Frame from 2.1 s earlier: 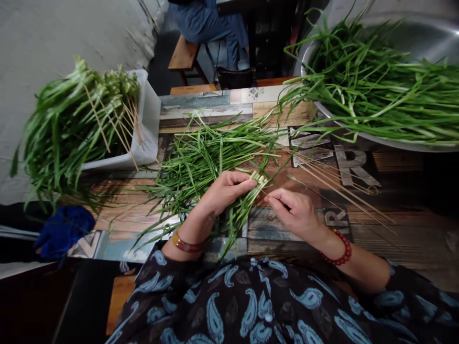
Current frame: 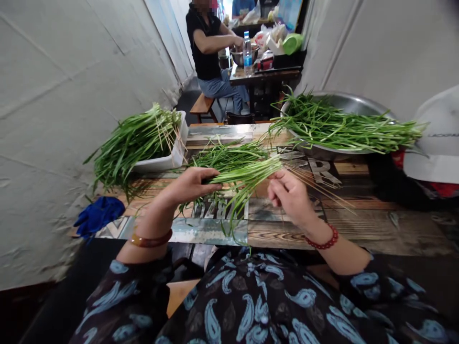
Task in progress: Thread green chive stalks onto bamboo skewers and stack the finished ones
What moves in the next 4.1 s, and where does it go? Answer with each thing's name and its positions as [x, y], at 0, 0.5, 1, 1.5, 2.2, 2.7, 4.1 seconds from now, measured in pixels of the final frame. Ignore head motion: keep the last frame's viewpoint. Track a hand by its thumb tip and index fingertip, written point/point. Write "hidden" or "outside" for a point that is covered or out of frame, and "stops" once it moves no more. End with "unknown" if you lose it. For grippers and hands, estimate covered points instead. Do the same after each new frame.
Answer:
bamboo skewer threaded with green chives: [247, 177] [249, 190] [254, 198] [255, 196] [257, 190] [254, 199] [252, 197]
left hand: [224, 190]/[222, 187] [261, 191]/[262, 186] [264, 193]/[261, 196] [262, 189]/[260, 193] [261, 162]/[259, 166] [256, 174]/[259, 176] [255, 177]/[258, 181]
right hand: [271, 179]/[269, 181] [266, 189]/[263, 190] [266, 183]/[268, 192] [265, 184]/[265, 191] [267, 183]/[269, 191] [265, 187]/[266, 194] [263, 185]/[264, 193]

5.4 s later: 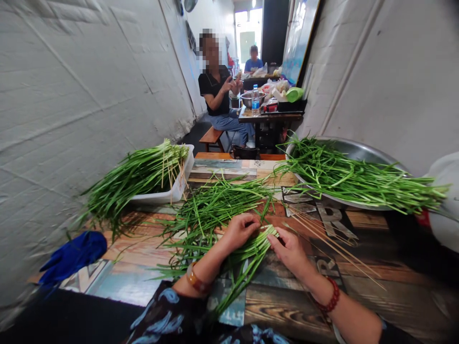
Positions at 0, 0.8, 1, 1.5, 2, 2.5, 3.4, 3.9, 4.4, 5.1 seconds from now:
left hand: [260, 225]/[259, 230] [257, 222]/[256, 232] [258, 230]/[261, 231] [257, 226]/[257, 228] [256, 220]/[258, 221] [256, 217]/[255, 221] [258, 221]/[257, 223] [257, 221]/[257, 222] [256, 220]/[254, 224] [261, 228]/[260, 232]

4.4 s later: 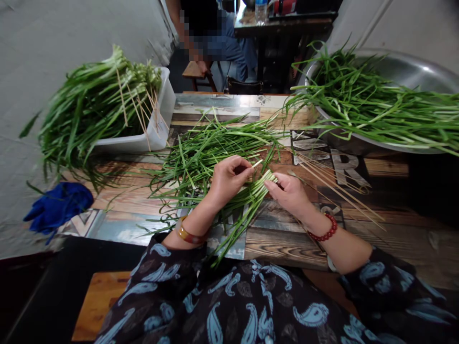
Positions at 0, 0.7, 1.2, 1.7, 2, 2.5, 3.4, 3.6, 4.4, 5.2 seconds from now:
single green chive stalk: [244, 172] [250, 180] hidden hidden hidden hidden hidden hidden hidden hidden
left hand: [254, 168]/[252, 173] [261, 177]/[259, 181] [257, 173]/[258, 178] [266, 184]/[260, 192] [268, 187]/[261, 196] [245, 160]/[246, 160] [246, 156]/[243, 159] [246, 153]/[244, 157] [255, 160]/[253, 163] [256, 158]/[256, 164]
right hand: [265, 182]/[272, 193] [264, 181]/[271, 191] [262, 187]/[263, 186] [269, 186]/[266, 193] [266, 188]/[264, 197] [265, 192]/[265, 199] [264, 191]/[265, 199] [264, 191]/[265, 199] [273, 185]/[271, 192] [271, 186]/[268, 192]

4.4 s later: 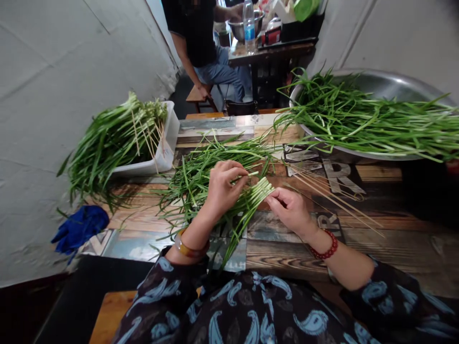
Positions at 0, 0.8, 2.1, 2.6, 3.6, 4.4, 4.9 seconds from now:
single green chive stalk: [238, 179] [241, 180] [241, 180] [242, 182] [248, 188] hidden hidden
left hand: [249, 177]/[248, 179] [249, 176]/[251, 180] [250, 178]/[249, 181] [251, 180]/[249, 187] [259, 189]/[255, 198] [248, 164]/[249, 168] [244, 167]/[242, 167]

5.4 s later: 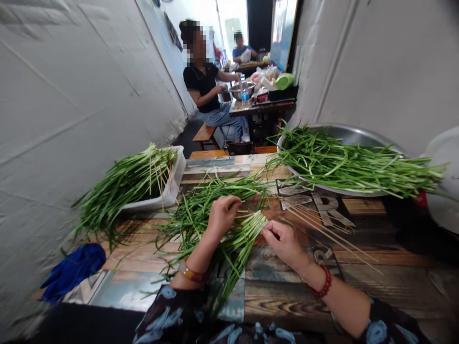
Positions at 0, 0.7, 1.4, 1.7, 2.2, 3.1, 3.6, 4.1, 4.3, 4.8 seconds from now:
single green chive stalk: hidden [222, 189] [236, 208] [239, 212] [243, 215] [240, 213] [241, 213] [245, 216] [246, 216] hidden
left hand: [238, 202]/[240, 203] [226, 194]/[230, 188] [248, 207]/[242, 208] [250, 208]/[252, 212] [249, 213]/[250, 213] [247, 210]/[248, 214] [249, 211]/[249, 215] [253, 216]/[255, 220] [253, 216]/[255, 224] [247, 212]/[252, 212]

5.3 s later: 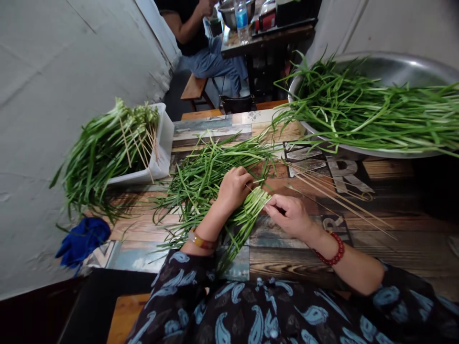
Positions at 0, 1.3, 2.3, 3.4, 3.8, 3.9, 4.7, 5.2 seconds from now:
bamboo skewer threaded with green chives: [247, 210] [249, 210] [249, 208] [239, 201] [242, 200] [242, 200] [246, 204] [246, 204]
single green chive stalk: hidden hidden hidden hidden hidden [240, 153] [239, 183] [238, 182]
left hand: [251, 182]/[252, 185] [251, 184]/[248, 187] [260, 196]/[257, 201] [242, 168]/[244, 171] [250, 155]/[250, 158] [247, 156]/[247, 158] [245, 180]/[249, 183] [244, 179]/[248, 183]

